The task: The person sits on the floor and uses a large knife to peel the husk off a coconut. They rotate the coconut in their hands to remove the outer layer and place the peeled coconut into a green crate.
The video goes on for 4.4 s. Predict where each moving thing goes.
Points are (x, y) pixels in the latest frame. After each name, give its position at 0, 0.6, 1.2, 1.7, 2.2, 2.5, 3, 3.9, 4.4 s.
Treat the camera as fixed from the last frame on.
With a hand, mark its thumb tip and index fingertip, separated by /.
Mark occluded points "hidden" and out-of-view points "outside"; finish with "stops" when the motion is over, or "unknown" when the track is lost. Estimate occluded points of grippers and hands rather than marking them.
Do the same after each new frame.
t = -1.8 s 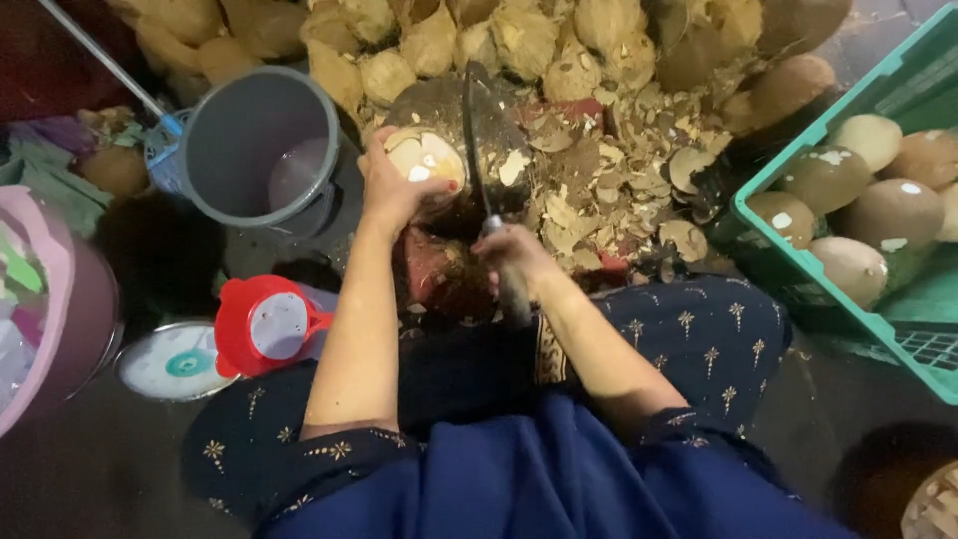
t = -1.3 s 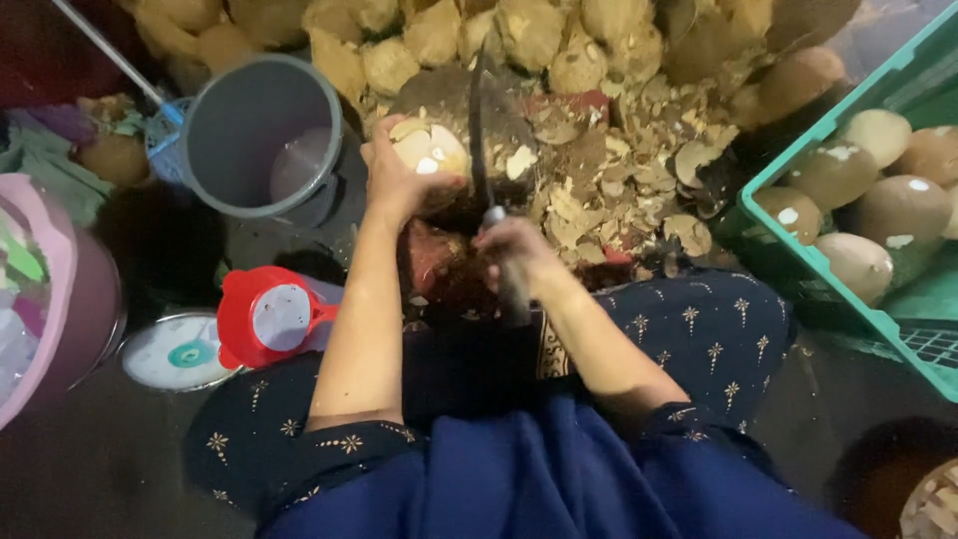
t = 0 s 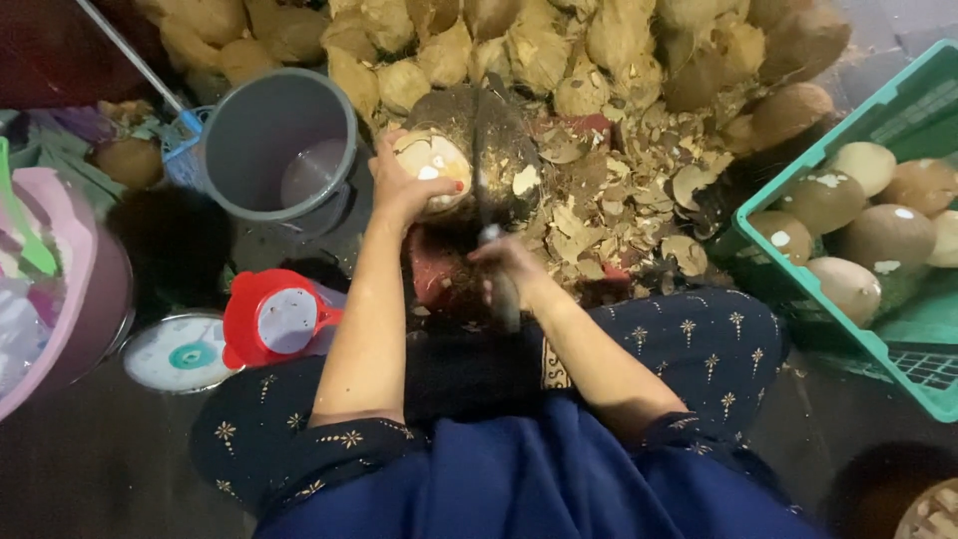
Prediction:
partly shelled pale coconut: (431, 166) (428, 171) (448, 185) (449, 167) (449, 163) (447, 168) (455, 167) (441, 173) (438, 162)
large curved knife: (485, 195) (484, 201) (497, 201) (500, 180) (483, 187) (466, 140) (526, 175) (484, 197) (480, 195)
left hand: (458, 190)/(403, 133) (459, 168)/(387, 143) (466, 230)/(431, 144) (477, 209)/(441, 128) (474, 204)/(444, 131) (484, 206)/(443, 139) (487, 207)/(449, 130) (472, 215)/(416, 134) (476, 211)/(417, 134)
right hand: (472, 257)/(472, 259) (478, 262)/(483, 259) (499, 264)/(503, 250) (493, 246)/(496, 240) (478, 253)/(482, 244) (466, 257)/(483, 238) (478, 244)/(499, 238) (474, 267)/(481, 258) (472, 266)/(479, 255)

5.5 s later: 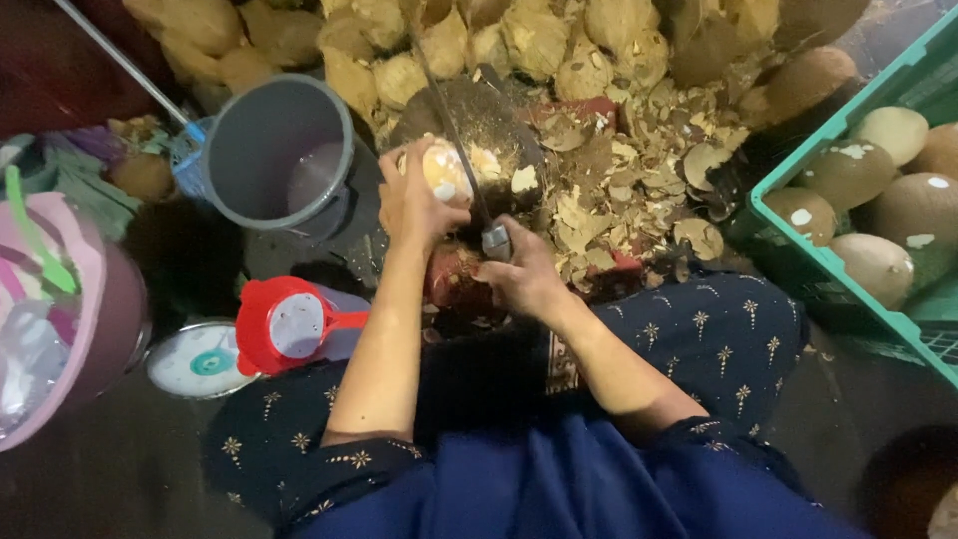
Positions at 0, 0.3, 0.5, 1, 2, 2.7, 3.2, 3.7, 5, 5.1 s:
large curved knife: (467, 168) (484, 191) (489, 190) (489, 148) (538, 154) (488, 192) (491, 186) (494, 184) (472, 152) (465, 134)
left hand: (469, 217)/(429, 143) (472, 220)/(432, 142) (470, 218)/(419, 137) (484, 218)/(456, 132) (483, 213)/(448, 133) (472, 203)/(408, 136) (478, 218)/(414, 147) (476, 215)/(407, 148) (480, 225)/(434, 139) (479, 222)/(434, 139)
right hand: (470, 282)/(478, 252) (480, 258)/(483, 248) (489, 262)/(495, 257) (489, 247)/(508, 227) (486, 246)/(503, 236) (482, 255)/(488, 250) (478, 255)/(489, 249) (481, 263)/(490, 262) (478, 267)/(483, 251) (469, 265)/(488, 249)

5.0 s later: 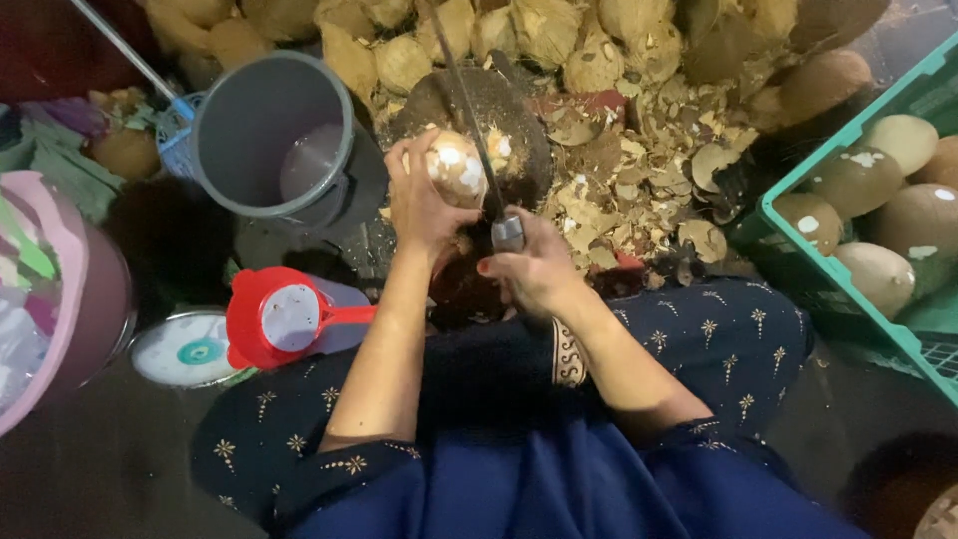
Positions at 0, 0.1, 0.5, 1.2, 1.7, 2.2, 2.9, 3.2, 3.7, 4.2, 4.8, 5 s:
large curved knife: (479, 147) (473, 129) (496, 182) (535, 173) (541, 143) (502, 195) (494, 155) (495, 184) (500, 184) (497, 192) (498, 176) (527, 137)
left hand: (482, 221)/(438, 131) (482, 218)/(437, 131) (472, 217)/(439, 138) (474, 228)/(443, 139) (479, 228)/(434, 139) (482, 208)/(413, 137) (479, 213)/(441, 132) (479, 212)/(438, 132) (472, 219)/(444, 132) (481, 213)/(439, 134) (479, 206)/(428, 135) (482, 206)/(429, 131)
right hand: (481, 267)/(487, 250) (474, 265)/(493, 249) (488, 263)/(498, 256) (486, 255)/(506, 246) (490, 239)/(511, 235) (500, 266)/(499, 255) (483, 251)/(494, 229) (491, 249)/(498, 256) (490, 254)/(502, 251) (492, 251)/(494, 247) (489, 249)/(497, 246) (484, 239)/(497, 227)

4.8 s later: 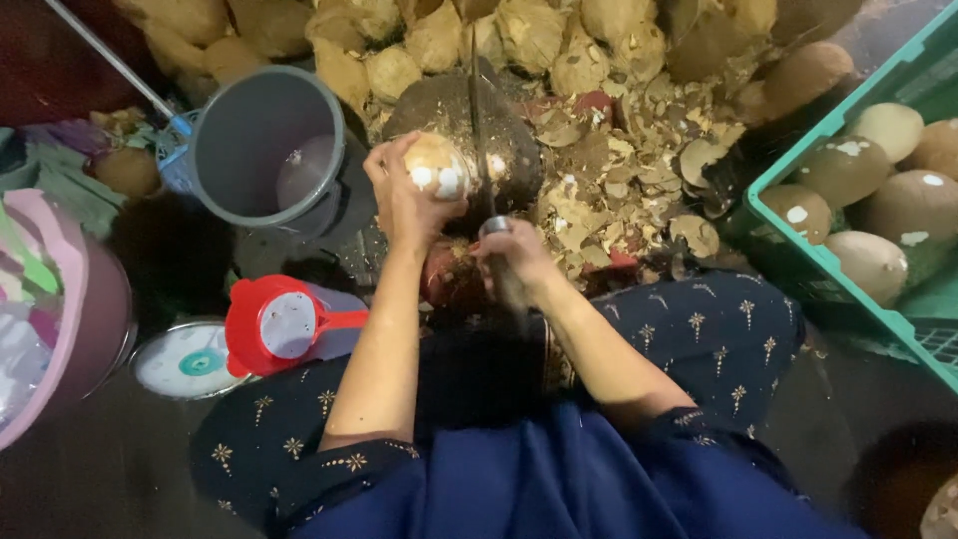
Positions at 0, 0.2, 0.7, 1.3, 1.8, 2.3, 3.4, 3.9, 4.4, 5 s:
partly shelled pale coconut: (433, 169) (432, 168) (428, 169) (427, 167) (432, 163) (433, 160) (461, 154) (457, 156) (451, 156) (463, 158)
large curved knife: (485, 177) (511, 138) (512, 143) (490, 198) (506, 200) (510, 206) (502, 169) (497, 165) (494, 174) (519, 147)
left hand: (468, 207)/(417, 138) (471, 207)/(417, 135) (460, 213)/(411, 134) (477, 193)/(386, 123) (473, 187)/(392, 123) (481, 191)/(397, 119) (490, 200)/(458, 124) (476, 189)/(447, 121) (478, 205)/(440, 114) (487, 202)/(455, 124)
right hand: (478, 249)/(487, 246) (472, 238)/(485, 227) (471, 229)/(489, 224) (508, 256)/(506, 253) (511, 255)/(517, 258) (510, 248)/(518, 257) (506, 248)/(513, 225) (494, 245)/(499, 232) (498, 238)/(502, 247) (499, 226)/(512, 213)

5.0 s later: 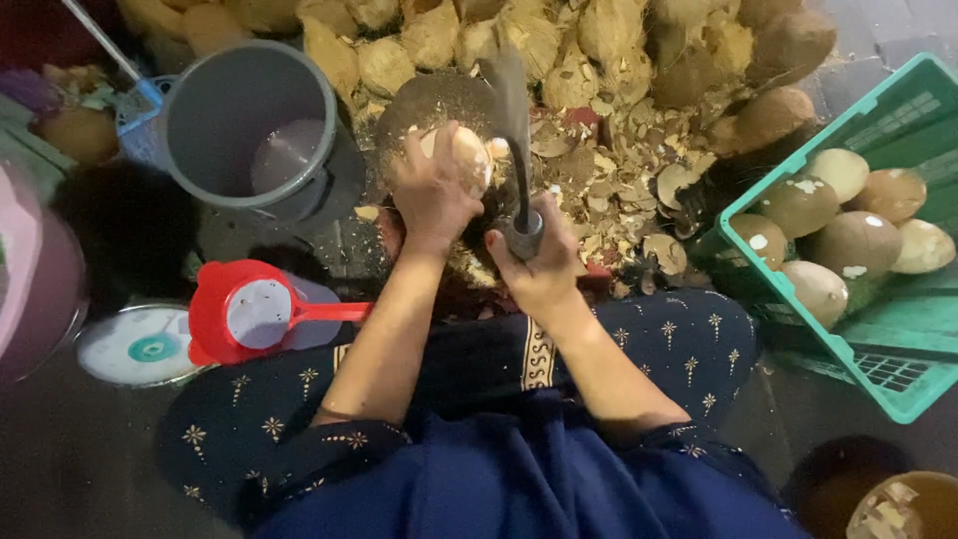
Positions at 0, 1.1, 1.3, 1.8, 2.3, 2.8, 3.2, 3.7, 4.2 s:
partly shelled pale coconut: (455, 162) (451, 169) (453, 174) (452, 175) (449, 173) (456, 187) (457, 189) (452, 178) (455, 181)
large curved knife: (519, 157) (500, 150) (502, 187) (503, 188) (487, 194) (509, 177) (505, 201) (490, 194) (495, 195)
left hand: (475, 206)/(451, 127) (471, 211)/(450, 139) (468, 215)/(451, 144) (464, 209)/(452, 140) (472, 207)/(456, 150) (464, 209)/(459, 167) (474, 234)/(446, 157) (458, 213)/(455, 141) (471, 220)/(448, 146)
right hand: (494, 232)/(506, 220) (482, 244)/(486, 233) (487, 254)/(488, 246) (487, 254)/(492, 247) (481, 267)/(483, 257) (475, 258)/(492, 247) (482, 269)/(490, 260) stops

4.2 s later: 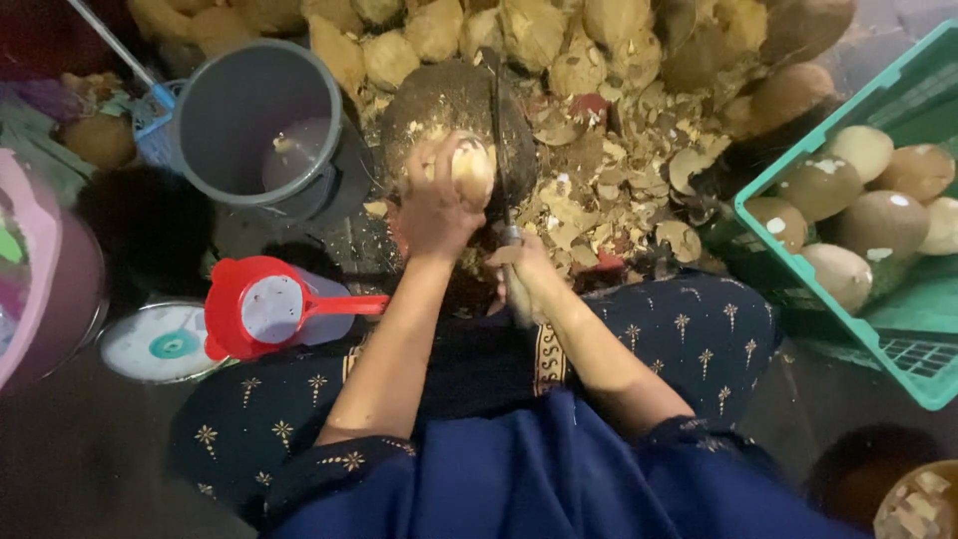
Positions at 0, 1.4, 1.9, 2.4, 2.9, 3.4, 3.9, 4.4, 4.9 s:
large curved knife: (501, 183) (495, 147) (508, 156) (502, 191) (493, 157) (527, 152) (529, 131) (522, 133) (494, 131)
left hand: (478, 209)/(453, 135) (484, 210)/(455, 129) (480, 215)/(452, 136) (489, 199)/(435, 130) (485, 191)/(460, 143) (482, 201)/(458, 115) (479, 207)/(455, 114) (472, 218)/(464, 119) (467, 220)/(464, 122)
right hand: (486, 257)/(496, 254) (476, 248)/(497, 239) (478, 247)/(498, 235) (489, 261)/(498, 257) (485, 241)/(506, 236) (486, 240)/(504, 235) (490, 238)/(512, 228) (486, 240)/(502, 234) (484, 251)/(501, 236)

